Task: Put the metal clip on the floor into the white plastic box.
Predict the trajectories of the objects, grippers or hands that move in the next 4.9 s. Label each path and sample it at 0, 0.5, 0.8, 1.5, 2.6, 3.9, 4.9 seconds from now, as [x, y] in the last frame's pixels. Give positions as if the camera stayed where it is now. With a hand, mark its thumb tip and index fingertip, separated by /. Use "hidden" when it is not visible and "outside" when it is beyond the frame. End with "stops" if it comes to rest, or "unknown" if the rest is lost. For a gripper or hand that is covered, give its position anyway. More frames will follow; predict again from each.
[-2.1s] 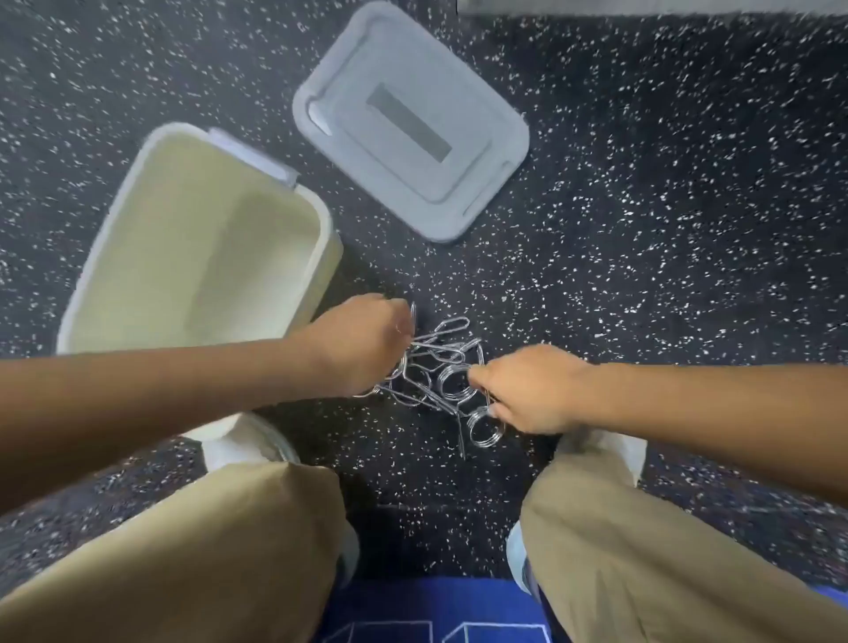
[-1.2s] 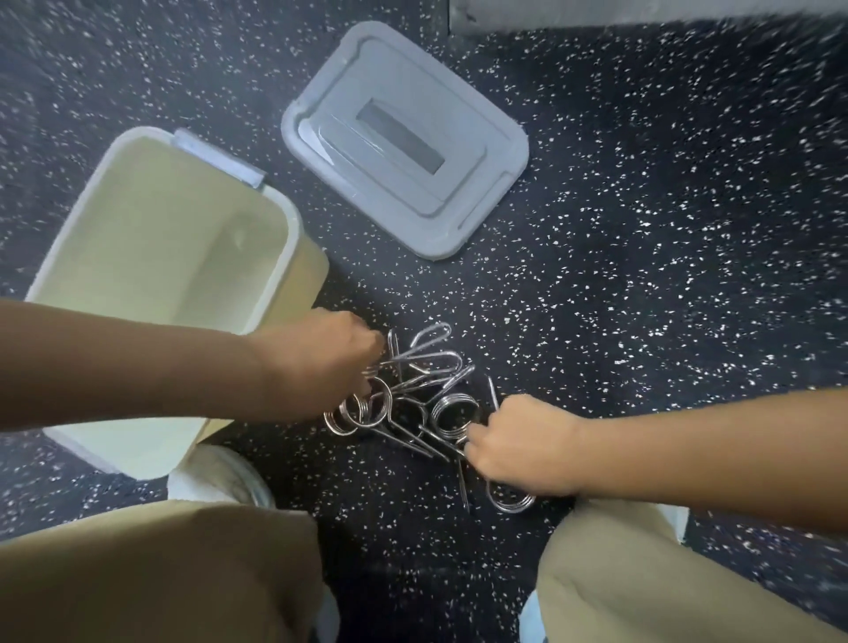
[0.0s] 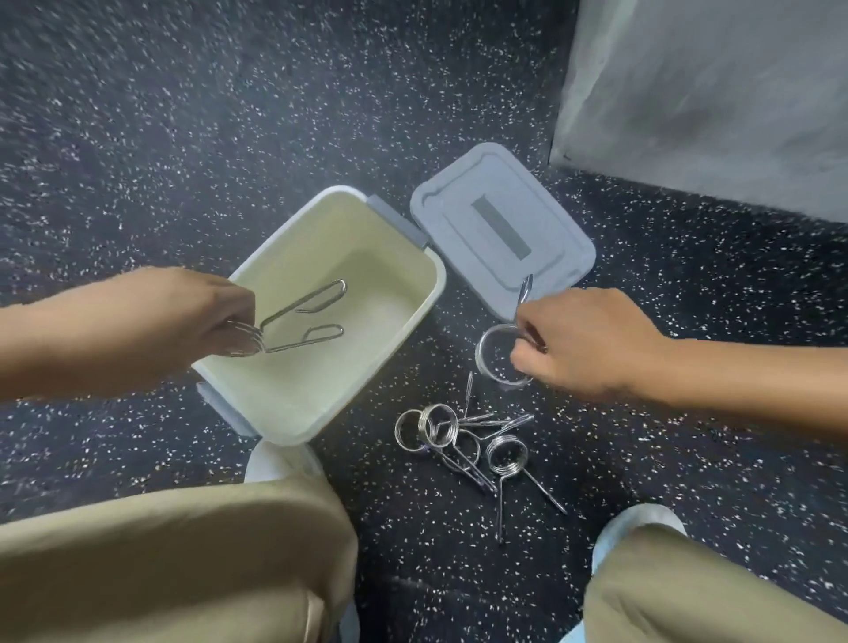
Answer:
metal spring clip: [268, 334] [305, 345] [316, 351] [297, 363] stops
metal spring clip: [506, 347] [422, 264] [386, 262] [378, 294] [368, 311] [378, 294] [369, 288]
left hand: [257, 333]/[233, 332] [273, 329]/[266, 332] [283, 328]/[285, 342] [295, 337]/[276, 338] [280, 332]/[262, 350] [284, 317]/[276, 333] [341, 324]/[324, 344]
right hand: [515, 339]/[539, 344] [406, 246]/[430, 257] [349, 250]/[380, 252] [355, 310]/[348, 273] [351, 302]/[359, 298] [377, 284]/[369, 306] [394, 259]/[391, 267]

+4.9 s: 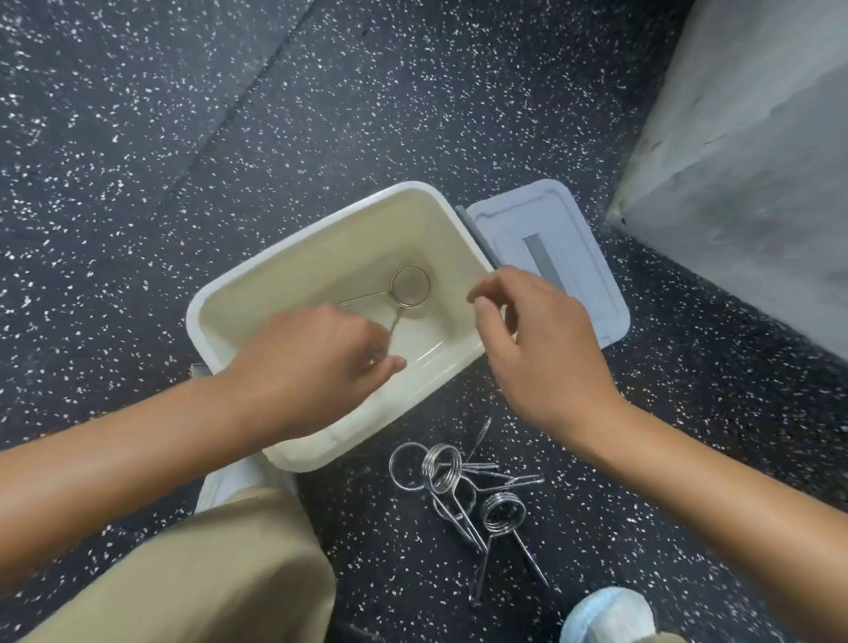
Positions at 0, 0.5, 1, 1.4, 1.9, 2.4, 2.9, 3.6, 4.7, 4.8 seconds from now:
metal spring clip: [447, 473] [447, 473] [450, 473] [455, 487] [502, 446] [334, 322] [317, 346] [320, 350] [326, 347] [327, 347]
metal spring clip: [504, 520] [504, 520] [499, 515] [504, 510] [535, 512] [504, 400] [409, 272] [396, 277] [381, 289] [380, 290]
left hand: [404, 352]/[361, 361] [479, 453]/[452, 449] [416, 448]/[417, 456] [417, 459]/[420, 480] [473, 413]/[434, 425] [293, 291]/[255, 305] [266, 312]/[272, 333] [286, 320]/[290, 332] [283, 318]/[289, 325] [283, 318]/[290, 323]
right hand: [484, 294]/[474, 300] [537, 436]/[525, 450] [514, 575]/[509, 547] [543, 566]/[525, 550] [540, 524]/[552, 538] [510, 409]/[516, 410] [402, 274]/[417, 280] [389, 291]/[379, 284] [410, 294]/[405, 303] [411, 283]/[391, 280]

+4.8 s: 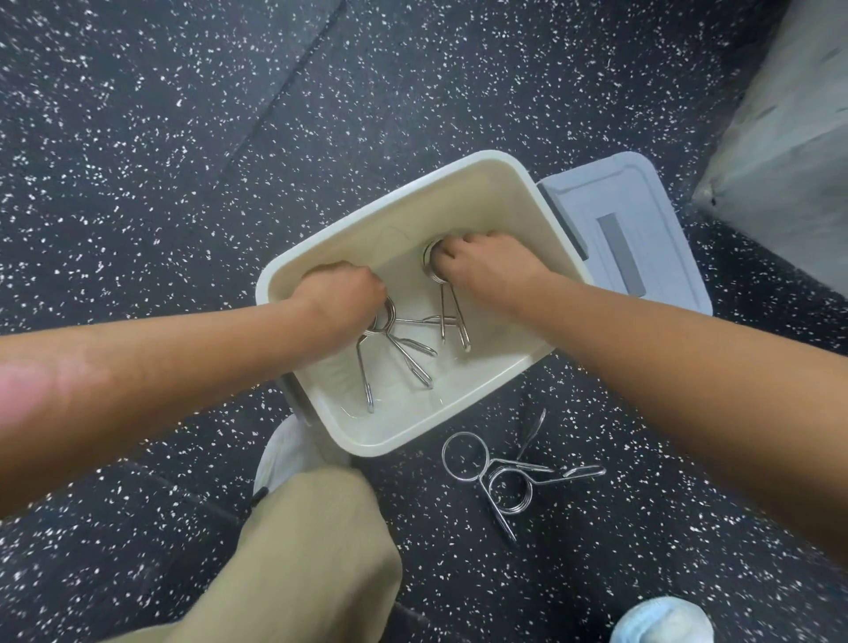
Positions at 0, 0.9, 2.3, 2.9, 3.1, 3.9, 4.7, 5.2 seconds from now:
metal spring clip: [388, 327] [418, 346] stops
metal spring clip: [476, 463] [476, 463] [588, 452] [409, 303] [387, 324] [375, 338] [387, 345] [387, 345]
metal spring clip: [515, 484] [515, 484] [553, 507] [582, 406] [597, 374] [508, 222] [445, 264] [460, 283]
left hand: [344, 296]/[349, 301] [548, 399]/[505, 395] [545, 462]/[560, 453] [389, 278]/[398, 268] [385, 296]/[392, 300] [377, 305]/[400, 296] [402, 304]/[390, 290] [407, 299]/[389, 291]
right hand: [476, 264]/[454, 260] [557, 458]/[558, 458] [587, 546]/[564, 532] [582, 435]/[583, 434] [588, 406]/[594, 393] [495, 250]/[507, 248] [440, 274]/[446, 271] [618, 205]/[628, 213]

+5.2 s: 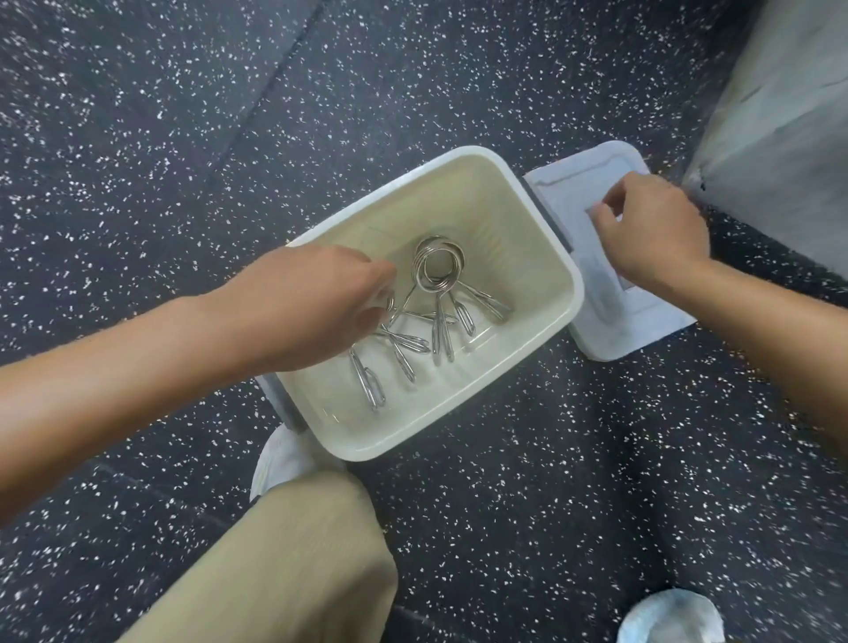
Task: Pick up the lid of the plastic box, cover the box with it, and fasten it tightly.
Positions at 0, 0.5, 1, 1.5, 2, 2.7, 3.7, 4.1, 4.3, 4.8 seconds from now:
gray plastic lid with handle: [616, 252] [611, 248] [628, 251] [737, 252] [499, 269] [411, 292] [411, 294] [414, 295] [415, 295] [429, 281]
left hand: [389, 300]/[372, 292] [397, 300]/[380, 291] [403, 297]/[386, 286] [420, 279]/[398, 277] [353, 186]/[324, 195] [288, 258]/[262, 229] [295, 305]/[251, 293] [290, 302]/[241, 262] [309, 258]/[266, 210] [533, 329]/[512, 333]
right hand: [603, 195]/[614, 201] [616, 228]/[644, 216] [626, 250]/[658, 232] [733, 217]/[773, 275] [525, 270]/[525, 295] [425, 257]/[419, 278] [510, 211]/[525, 247] [521, 205]/[538, 210] [523, 205]/[548, 204] [572, 301]/[579, 247]

